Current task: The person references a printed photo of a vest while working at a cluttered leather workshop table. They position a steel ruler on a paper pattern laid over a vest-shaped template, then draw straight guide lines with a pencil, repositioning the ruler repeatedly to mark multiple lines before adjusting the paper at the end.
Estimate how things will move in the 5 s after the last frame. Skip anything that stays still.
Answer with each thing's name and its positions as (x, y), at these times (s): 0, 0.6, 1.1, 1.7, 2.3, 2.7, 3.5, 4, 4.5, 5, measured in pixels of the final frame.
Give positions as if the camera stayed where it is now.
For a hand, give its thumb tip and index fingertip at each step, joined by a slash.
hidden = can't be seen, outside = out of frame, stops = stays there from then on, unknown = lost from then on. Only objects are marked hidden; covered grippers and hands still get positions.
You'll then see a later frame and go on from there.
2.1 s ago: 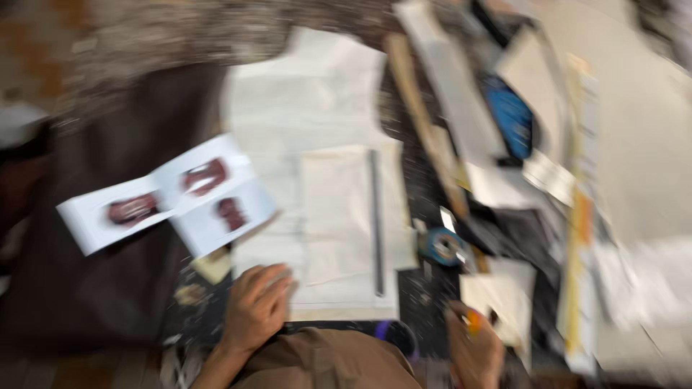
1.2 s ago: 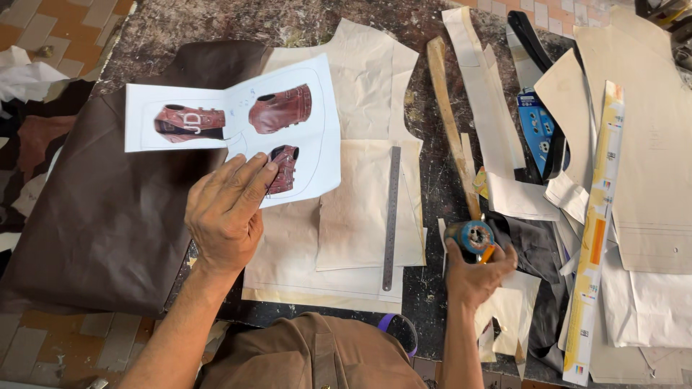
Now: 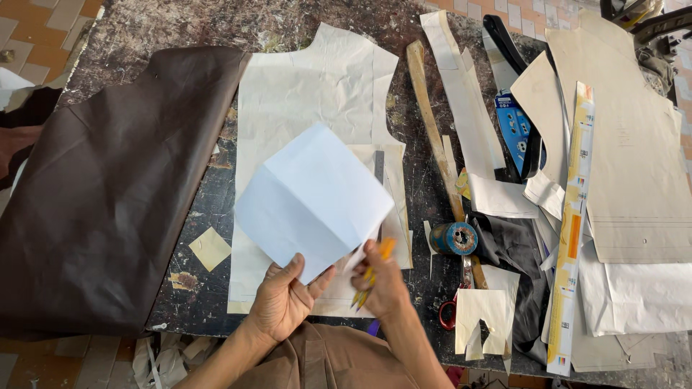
printed vest photo sheet: (314, 202) (349, 222) (353, 216) (335, 221) (338, 211) (332, 208) (323, 206) (319, 199) (338, 202) (353, 209)
yellow pencil and orange pen bunch: (373, 273) (424, 245) (434, 253) (419, 244) (416, 220) (428, 213) (375, 229) (378, 224) (397, 227) (411, 230)
small cream paper pattern: (362, 205) (353, 203) (353, 204) (325, 205) stops
left hand: (295, 257)/(309, 251) (323, 246)/(318, 216) (334, 219)/(326, 196) (241, 218)/(249, 191) (344, 246)/(344, 215) (358, 237)/(351, 181) (310, 185)/(301, 185) (260, 170)/(245, 159) (278, 178)/(267, 162) (281, 180)/(278, 171)
right hand: (373, 236)/(362, 245) (417, 239)/(431, 230) (416, 246)/(427, 244) (404, 239)/(415, 234) (396, 221)/(423, 208) (401, 207)/(416, 191) (359, 238)/(372, 210) (358, 236)/(376, 203) (375, 240)/(393, 210) (388, 238)/(409, 214)

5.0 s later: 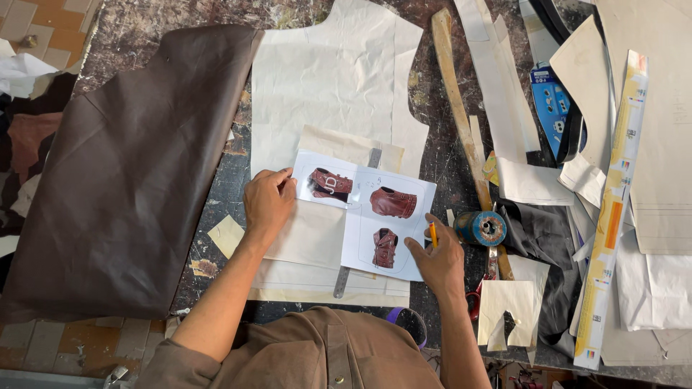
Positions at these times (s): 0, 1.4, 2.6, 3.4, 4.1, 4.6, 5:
yellow pencil and orange pen bunch: (432, 233) (442, 241) (448, 224) (453, 213) (449, 212) stops
left hand: (293, 180)/(290, 170) (346, 222)/(346, 190) (315, 225)/(298, 182) (380, 236)/(387, 203) (385, 238)/(389, 201) (374, 231)/(383, 199) (362, 226)/(371, 196)
right hand: (407, 242)/(430, 216) (412, 244)/(432, 224) (426, 221)/(442, 213) (435, 216)/(461, 193) (439, 215)/(454, 193) (433, 215)/(451, 194) (424, 214)/(446, 196)

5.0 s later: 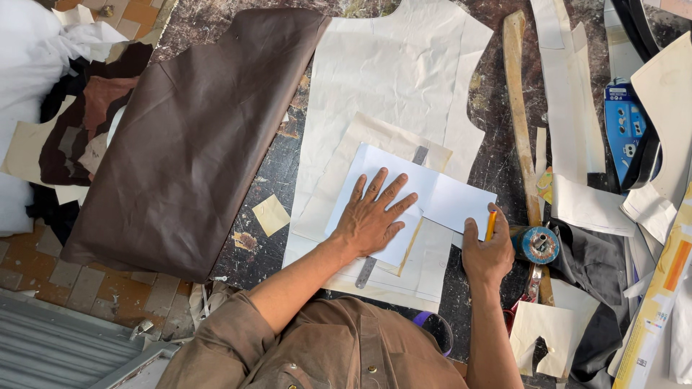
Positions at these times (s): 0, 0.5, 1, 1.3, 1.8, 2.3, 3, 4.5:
printed vest photo sheet: (403, 200) (394, 195) (397, 194) (396, 197) (389, 193) (388, 194) (365, 167) (442, 122)
yellow pencil and orange pen bunch: (491, 225) (479, 222) (477, 223) (477, 224) (475, 221) (472, 221) (312, 178) (500, 141)
left hand: (402, 225)/(415, 195) (383, 212)/(396, 185) (374, 208)/(388, 181) (375, 201)/(388, 175) (383, 213)/(387, 181) (381, 211)/(385, 179) (356, 198)/(357, 157) (312, 197)/(307, 168)
right hand: (468, 221)/(494, 206) (453, 218)/(480, 202) (451, 220)/(478, 206) (450, 220)/(478, 206) (447, 217)/(475, 203) (445, 217)/(473, 203) (306, 182)/(309, 176) (476, 133)/(479, 143)

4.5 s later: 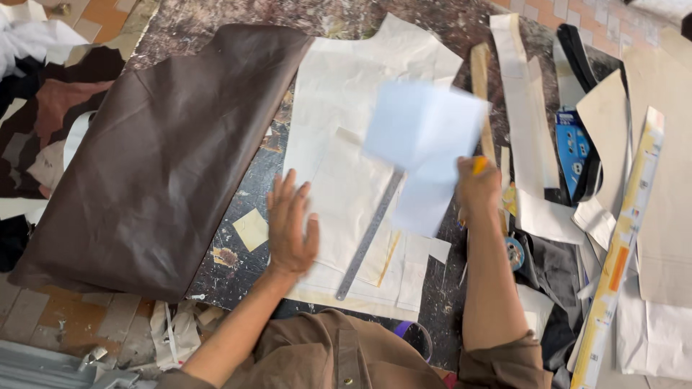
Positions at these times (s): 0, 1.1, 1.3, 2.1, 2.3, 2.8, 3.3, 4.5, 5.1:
printed vest photo sheet: (427, 146) (501, 151) (501, 151) (303, 185) (272, 213) (231, 247) (248, 175) (226, 144) (229, 165)
steel ruler: (370, 234) (386, 210) (386, 219) (407, 218) (391, 228) (378, 226) (370, 221) (383, 227) (380, 226)
yellow pencil and orange pen bunch: (479, 165) (417, 253) (440, 257) (356, 257) (382, 248) (372, 245) (367, 246) (390, 239) (392, 233)
left hand: (313, 215)/(309, 187) (370, 266)/(368, 248) (378, 263)/(369, 249) (304, 197)/(295, 185) (256, 209)/(236, 193) (220, 206)/(232, 200) (303, 230)/(310, 213) (195, 198)/(191, 191) (247, 250)/(247, 271)
right hand: (459, 158)/(460, 166) (411, 250)/(417, 238) (426, 252)/(443, 237) (349, 265)/(341, 231) (387, 250)/(369, 231) (372, 249)/(364, 240) (359, 247)/(360, 232) (372, 250)/(393, 230) (378, 245)/(391, 228)

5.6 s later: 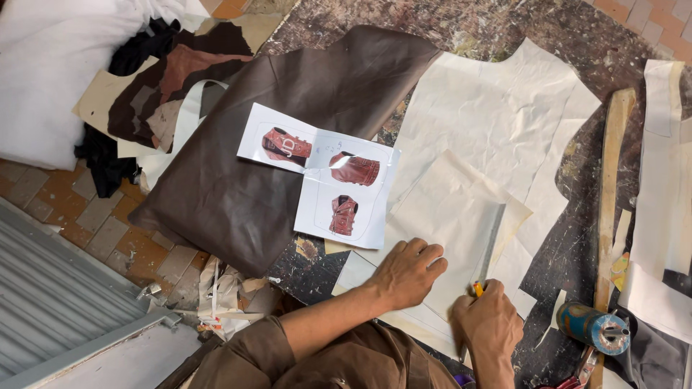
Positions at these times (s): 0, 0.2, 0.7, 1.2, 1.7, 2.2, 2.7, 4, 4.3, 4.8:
steel ruler: (482, 276) (483, 267) (495, 271) (484, 286) (483, 287) (479, 279) (476, 284) (447, 294) (439, 299) (430, 293)
yellow pencil and orange pen bunch: (478, 290) (486, 293) (507, 324) (509, 341) (515, 352) (513, 349) (510, 323) (529, 330) (549, 345) (549, 350)
small cream paper pattern: (454, 232) (455, 230) (451, 227) (462, 233) (478, 227) stops
left hand: (430, 276)/(439, 265) (433, 272)/(447, 254) (478, 275)/(484, 237) (489, 284)/(497, 247) (491, 286)/(502, 246) (495, 289)/(502, 245) (482, 271)/(489, 229) (470, 307)/(481, 299) (458, 321)/(465, 294) (465, 323)/(471, 302)
right hand: (467, 295)/(487, 292) (472, 288)/(484, 284) (503, 310)/(512, 304) (490, 331)/(506, 326) (492, 341)/(509, 335) (490, 337)/(507, 332) (483, 312)/(496, 310) (511, 328)/(520, 320) (516, 346)/(542, 308) (529, 335)/(530, 321)

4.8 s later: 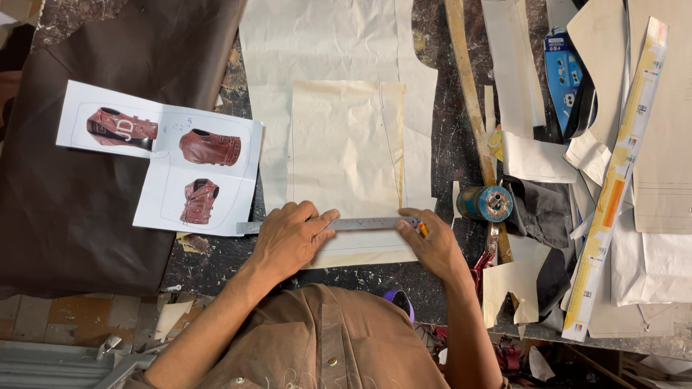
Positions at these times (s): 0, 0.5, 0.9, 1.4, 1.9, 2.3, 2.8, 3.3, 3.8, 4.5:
printed vest photo sheet: (178, 157) (178, 157) (73, 184) (201, 154) (367, 225) (394, 165) (402, 126) (417, 141) (452, 135) (459, 139)
steel ruler: (330, 225) (343, 218) (358, 206) (328, 215) stops
yellow pencil and orange pen bunch: (422, 229) (431, 227) (424, 213) (371, 237) (448, 234) (515, 207) (595, 134) (497, 153) (527, 154) (520, 162)
blue cylindrical can: (486, 203) (486, 203) (486, 203) (486, 203) (486, 203) (493, 194) (561, 117) (582, 116) stops
curved wooden ruler: (475, 108) (475, 108) (475, 108) (475, 108) (475, 108) (475, 108) (475, 108) (481, 60) (514, 51) (506, 68)
left hand: (333, 237)/(334, 217) (347, 243)/(344, 221) (117, 182)/(44, 169) (249, 194)/(253, 185) (377, 215)/(375, 177) (390, 158)/(374, 130) (409, 100)/(400, 81) (412, 112)/(434, 104) (451, 105)/(467, 94) (436, 140)/(444, 105)
right hand: (398, 224)/(404, 212) (408, 225)/(415, 212) (395, 211)/(399, 196) (342, 245)/(354, 212) (426, 218)/(417, 217) (478, 199)/(515, 184) (547, 116)/(619, 104) (483, 155)/(506, 142) (516, 148)/(535, 127) (507, 152)/(526, 142)

